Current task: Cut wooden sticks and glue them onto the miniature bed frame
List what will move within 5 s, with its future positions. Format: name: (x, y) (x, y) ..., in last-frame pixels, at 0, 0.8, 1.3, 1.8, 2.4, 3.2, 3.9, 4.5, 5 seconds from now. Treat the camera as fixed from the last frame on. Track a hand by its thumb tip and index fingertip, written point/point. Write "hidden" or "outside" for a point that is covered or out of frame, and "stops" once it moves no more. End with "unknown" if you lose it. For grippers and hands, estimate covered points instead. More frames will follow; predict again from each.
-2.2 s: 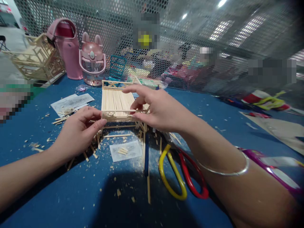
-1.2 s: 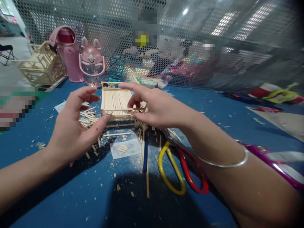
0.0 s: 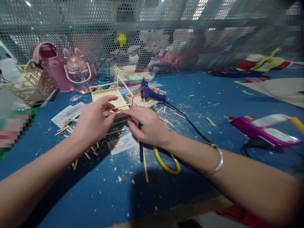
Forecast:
left hand: (116, 113)/(118, 98) (109, 98)/(106, 94) (108, 101)/(112, 88) (115, 113)/(116, 91) (116, 112)/(115, 91) (91, 88)/(95, 78) (102, 97)/(105, 97) (109, 146)/(110, 153) (113, 150)/(116, 153)
right hand: (130, 122)/(120, 114) (130, 122)/(120, 113) (130, 122)/(120, 112) (130, 122)/(119, 112) (130, 122)/(118, 111) (130, 121)/(120, 110) (129, 133)/(123, 135) (124, 137)/(119, 140) (141, 141)/(147, 142)

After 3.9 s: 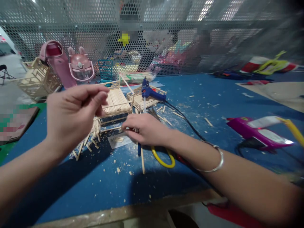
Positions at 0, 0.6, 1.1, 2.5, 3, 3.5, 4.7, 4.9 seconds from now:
scissors with yellow and red handles: (158, 151) (158, 151) (158, 151) (158, 151) (158, 151) (177, 129) (158, 114) (132, 114)
left hand: (105, 93)/(108, 94) (110, 140)/(111, 146) (114, 144)/(116, 147) (117, 139)/(120, 135) (113, 131)/(110, 144) (123, 135)/(120, 142) (127, 137)/(124, 132) (126, 136)/(117, 128)
right hand: (129, 129)/(123, 131) (124, 132)/(119, 135) (140, 137)/(145, 138) (127, 136)/(126, 131) (151, 112)/(158, 115) (173, 138)/(179, 129) (148, 136)/(151, 118) (124, 139)/(127, 112)

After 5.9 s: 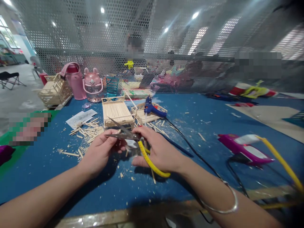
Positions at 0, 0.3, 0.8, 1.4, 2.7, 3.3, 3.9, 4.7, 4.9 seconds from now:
scissors with yellow and red handles: (138, 139) (135, 142) (136, 144) (138, 146) (138, 146) (141, 136) (136, 141) (137, 145) (137, 145)
left hand: (121, 134)/(123, 141) (122, 136)/(126, 145) (123, 138)/(128, 145) (124, 140)/(129, 148) (126, 141)/(129, 148) (123, 136)/(126, 141) (125, 139)/(127, 137) (124, 143)/(129, 146) (122, 142)/(128, 144)
right hand: (131, 164)/(131, 134) (129, 170)/(127, 136) (135, 175)/(124, 140) (129, 160)/(127, 148) (131, 167)/(126, 145) (136, 157)/(131, 134) (126, 165)/(127, 134) (134, 179)/(124, 139) (133, 177)/(124, 139)

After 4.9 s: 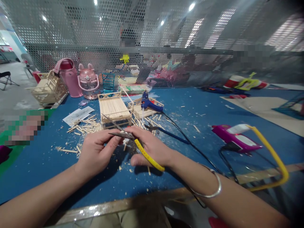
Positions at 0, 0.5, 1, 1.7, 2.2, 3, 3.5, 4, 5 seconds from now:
scissors with yellow and red handles: (133, 138) (134, 138) (135, 139) (136, 142) (138, 134) (145, 128) (147, 126) (153, 122) (181, 142)
short wooden stick piece: hidden hidden hidden hidden (121, 132) (126, 140) (128, 139) (126, 136) (119, 133)
left hand: (120, 136)/(125, 138) (118, 136)/(122, 137) (118, 137)/(124, 139) (116, 140)/(124, 141) (120, 134)/(122, 136) (128, 137)/(129, 150) (121, 133)/(130, 146) (130, 139)/(129, 142) (119, 133)/(119, 141)
right hand: (131, 168)/(121, 133) (125, 159)/(123, 134) (126, 170)/(122, 133) (127, 165)/(123, 135) (131, 149)/(128, 135) (128, 142)/(129, 128) (130, 138)/(131, 125) (136, 130)/(139, 121) (147, 135)/(141, 131)

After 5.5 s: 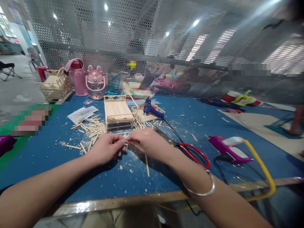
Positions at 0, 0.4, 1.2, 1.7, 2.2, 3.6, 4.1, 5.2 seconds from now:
left hand: (127, 140)/(127, 149) (129, 141)/(131, 140) (129, 143)/(127, 148) stops
right hand: (129, 141)/(129, 144) (135, 139)/(136, 140) (135, 137)/(136, 141) (136, 138)/(136, 141) (137, 139)/(136, 141) (138, 139)/(136, 141) (137, 138)/(135, 140) (133, 138)/(134, 140)

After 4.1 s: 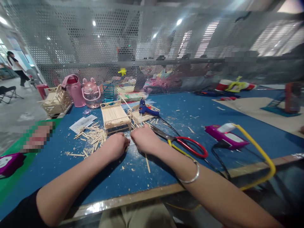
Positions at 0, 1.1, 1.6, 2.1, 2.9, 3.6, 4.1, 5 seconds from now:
right hand: (135, 138)/(134, 140) (131, 138)/(133, 140) (131, 140)/(133, 142) (131, 139)/(132, 141) (132, 137)/(133, 140) (131, 140)/(133, 142) (131, 140)/(133, 143) (129, 136)/(128, 140)

